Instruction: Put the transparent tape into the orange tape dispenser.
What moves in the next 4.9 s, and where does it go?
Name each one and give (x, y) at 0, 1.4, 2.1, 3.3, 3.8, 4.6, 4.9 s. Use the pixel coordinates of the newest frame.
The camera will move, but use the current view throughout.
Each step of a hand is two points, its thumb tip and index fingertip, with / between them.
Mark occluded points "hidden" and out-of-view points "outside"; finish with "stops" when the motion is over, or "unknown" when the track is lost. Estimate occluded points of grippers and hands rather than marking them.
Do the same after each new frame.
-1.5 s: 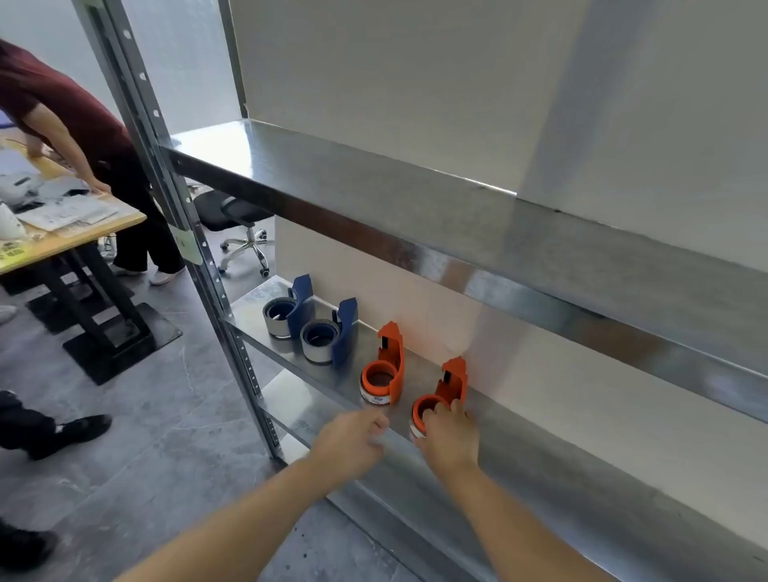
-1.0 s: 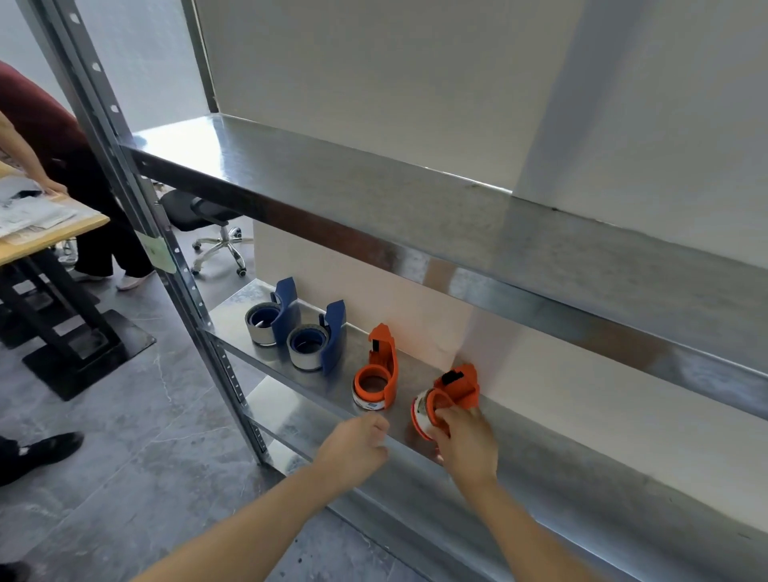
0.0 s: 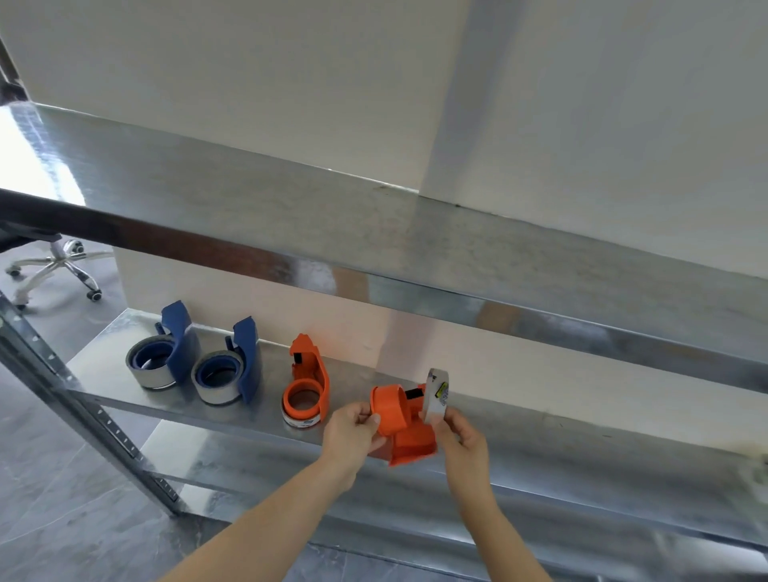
orange tape dispenser: (403, 422) (401, 406) stops
thin white printed tape roll: (436, 396) (562, 452) outside outside outside (754, 486) (762, 491)
transparent tape roll with green label: hidden outside outside outside outside (730, 461) (721, 476)
left hand: (373, 419)/(378, 421) (458, 453)/(458, 423) outside outside outside outside/(744, 470) outside/(741, 489)
right hand: (436, 417)/(423, 416) (577, 481)/(568, 483) outside outside outside outside outside/(766, 477)

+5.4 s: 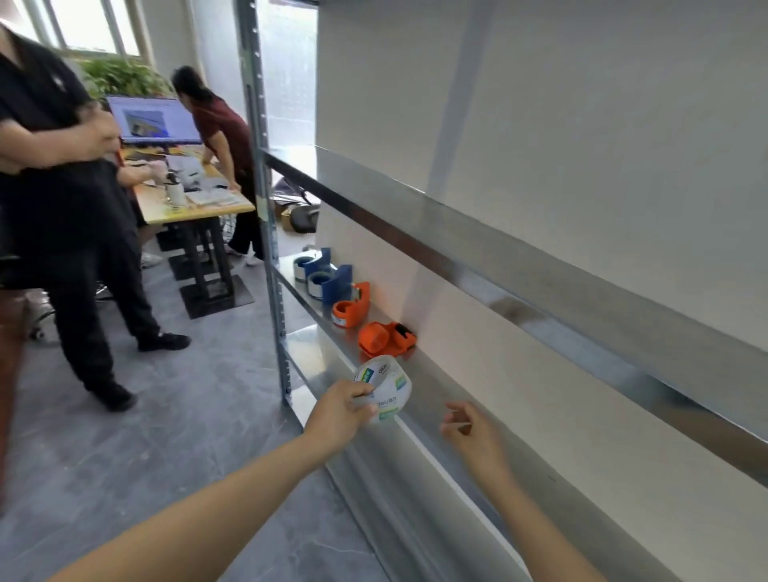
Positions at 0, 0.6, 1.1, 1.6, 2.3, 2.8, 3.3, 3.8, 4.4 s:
orange tape dispenser: (386, 340) (386, 340) (386, 340) (383, 342) (367, 336) (355, 321) (359, 305) (369, 290) (363, 287)
transparent tape roll with green label: (382, 388) (322, 329) (368, 323) (396, 342) (374, 331) (369, 303) (377, 293) (367, 309) (363, 302)
left hand: (369, 406)/(367, 388) (306, 338)/(311, 329) (350, 325)/(354, 322) (369, 325)/(367, 328) (372, 304)/(381, 316) (362, 282)/(372, 291) (364, 270)/(375, 276) (341, 294)/(363, 285) (341, 295)/(360, 278)
right hand: (440, 426)/(440, 407) (335, 345)/(330, 344) (356, 322)/(353, 324) (390, 337)/(386, 337) (368, 315)/(367, 324) (344, 309)/(353, 294) (351, 301)/(360, 307) (370, 278)/(374, 292) (349, 288)/(368, 277)

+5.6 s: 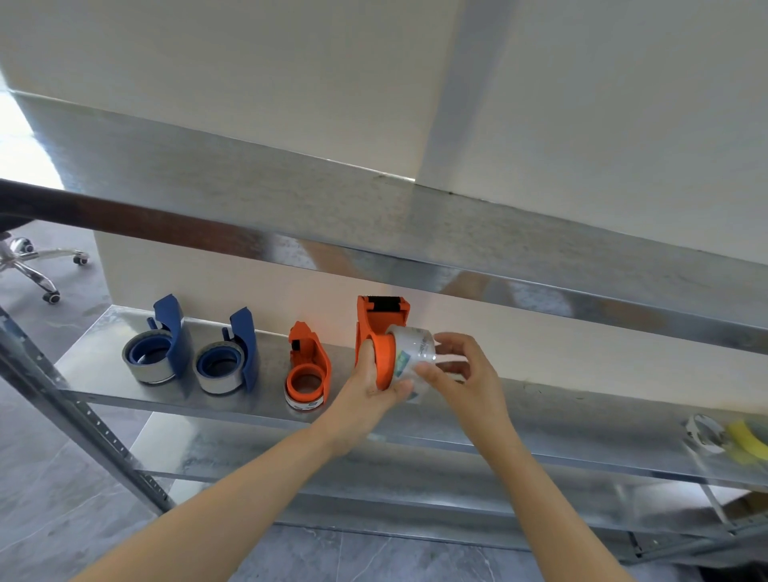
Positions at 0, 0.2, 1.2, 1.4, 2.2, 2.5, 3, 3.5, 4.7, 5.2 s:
orange tape dispenser: (380, 334) (377, 331) (381, 320) (382, 317) (384, 330) (382, 330) (381, 331) (392, 336) (394, 382) (387, 403)
transparent tape roll with green label: (412, 360) (407, 357) (399, 347) (395, 352) (400, 371) (397, 371) (399, 371) (405, 389) (386, 426) (375, 441)
left hand: (414, 381)/(397, 340) (407, 368)/(392, 336) (416, 365)/(404, 326) (414, 374)/(400, 328) (411, 408)/(396, 351) (402, 412)/(391, 352) (425, 406)/(401, 348) (421, 425)/(401, 364) (405, 419)/(372, 361) (392, 449)/(366, 386)
right hand: (414, 370)/(435, 345) (401, 399)/(413, 376) (405, 341)/(402, 345) (408, 336)/(399, 346) (406, 332)/(411, 347) (402, 348)/(394, 333) (413, 335)/(409, 340) (413, 329)/(413, 336) (424, 319)/(425, 326) (420, 316)/(419, 325)

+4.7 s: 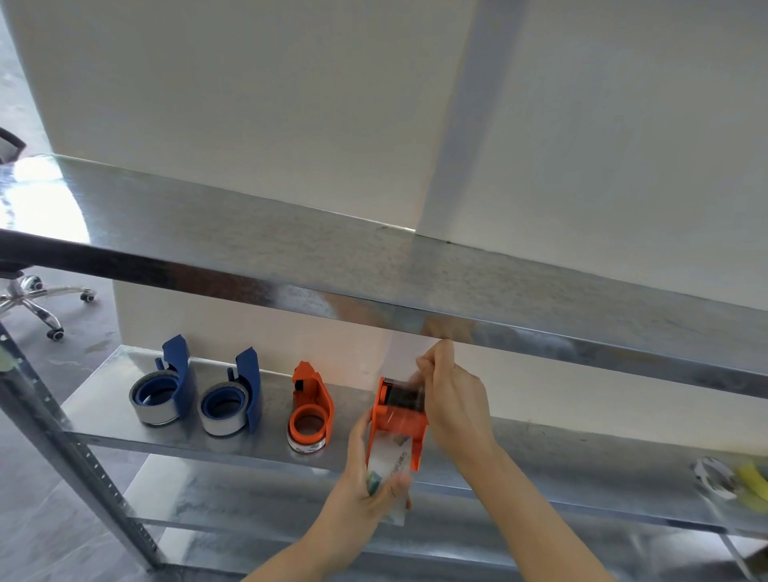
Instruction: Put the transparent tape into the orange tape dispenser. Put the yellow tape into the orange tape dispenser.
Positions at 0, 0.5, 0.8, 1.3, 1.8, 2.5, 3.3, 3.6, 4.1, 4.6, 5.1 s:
orange tape dispenser: (397, 426) (392, 448) (388, 429) (380, 411) (390, 406) (391, 394) (390, 420) stops
thin white printed tape roll: (306, 444) (306, 444) (306, 444) (306, 444) (306, 444) (306, 444) (306, 444) (306, 444) (306, 444) (296, 442) (310, 414)
transparent tape roll with green label: (390, 472) (380, 487) (375, 474) (370, 450) (383, 438) (387, 424) (394, 437) (388, 431) stops
left hand: (409, 464)/(376, 405) (396, 495)/(370, 430) (388, 469)/(360, 412) (384, 440)/(364, 396) (389, 427)/(377, 391) (385, 415)/(373, 389) (387, 409)/(381, 400) (379, 400)/(384, 409) (270, 421)/(276, 418) (262, 437)/(265, 433) (293, 416)/(296, 415)
right hand: (425, 363)/(427, 369) (422, 359)/(421, 368) (404, 392)/(402, 396) (409, 384)/(385, 388) (382, 399)/(390, 390) (388, 381)/(385, 391) (411, 411)/(408, 412) (392, 429)/(395, 416) (316, 431)/(320, 411) (303, 440)/(305, 440) (309, 418)/(298, 414)

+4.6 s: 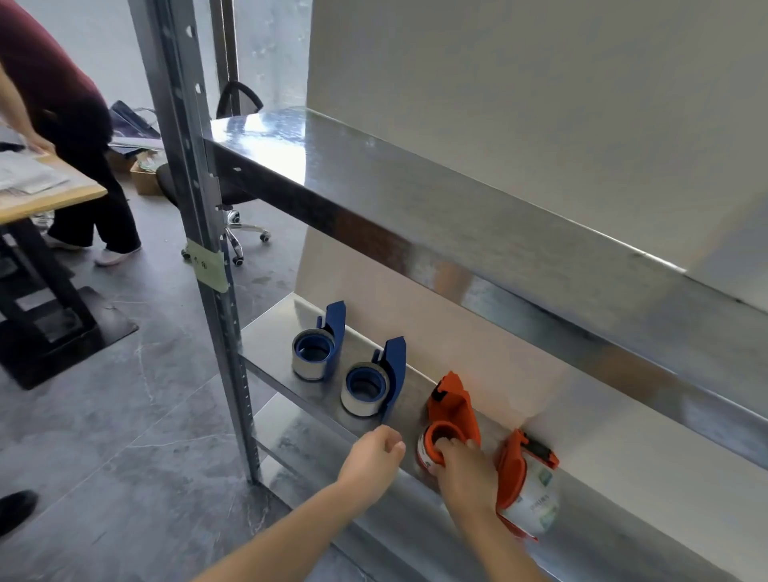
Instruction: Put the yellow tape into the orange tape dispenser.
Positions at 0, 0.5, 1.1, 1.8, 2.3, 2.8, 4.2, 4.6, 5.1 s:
thin white printed tape roll: (426, 457) (454, 438) (497, 427) (584, 473) outside hidden outside outside outside
left hand: (399, 439)/(401, 435) (435, 431)/(436, 430) (424, 445)/(427, 436) (464, 448)/(463, 417) outside outside outside outside outside
right hand: (435, 459)/(437, 461) (452, 442)/(443, 432) (487, 441)/(484, 444) (578, 496)/(573, 485) outside unknown

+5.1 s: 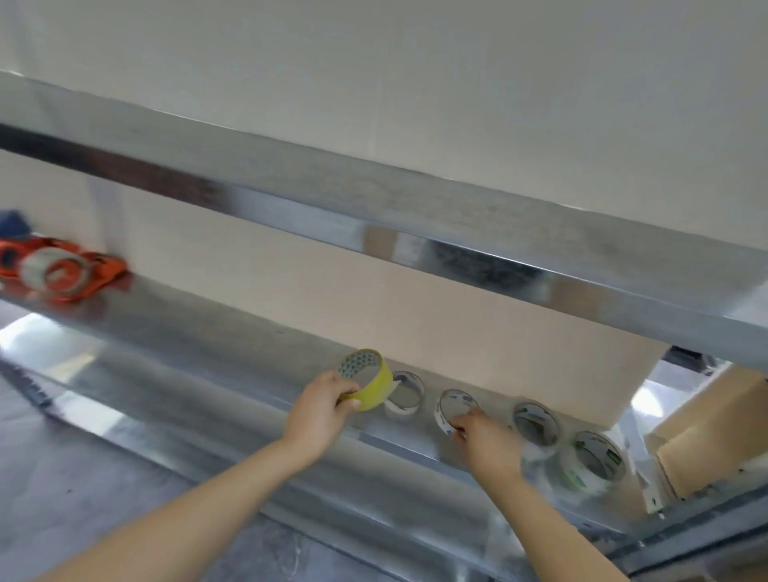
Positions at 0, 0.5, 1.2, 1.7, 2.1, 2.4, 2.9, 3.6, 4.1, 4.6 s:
orange tape dispenser: (17, 256) (17, 256) (17, 256) (17, 256) (17, 256) (17, 256) (17, 256) (1, 251) outside outside
yellow tape roll: (366, 379) (283, 376) (47, 351) outside outside outside (1, 251) (26, 267) outside outside
left hand: (353, 400)/(359, 395) (270, 400)/(276, 396) (14, 375)/(19, 363) outside outside outside outside outside/(4, 250) outside outside
right hand: (464, 434)/(465, 443) (435, 442)/(440, 432) (66, 396)/(68, 371) outside outside outside outside outside outside outside

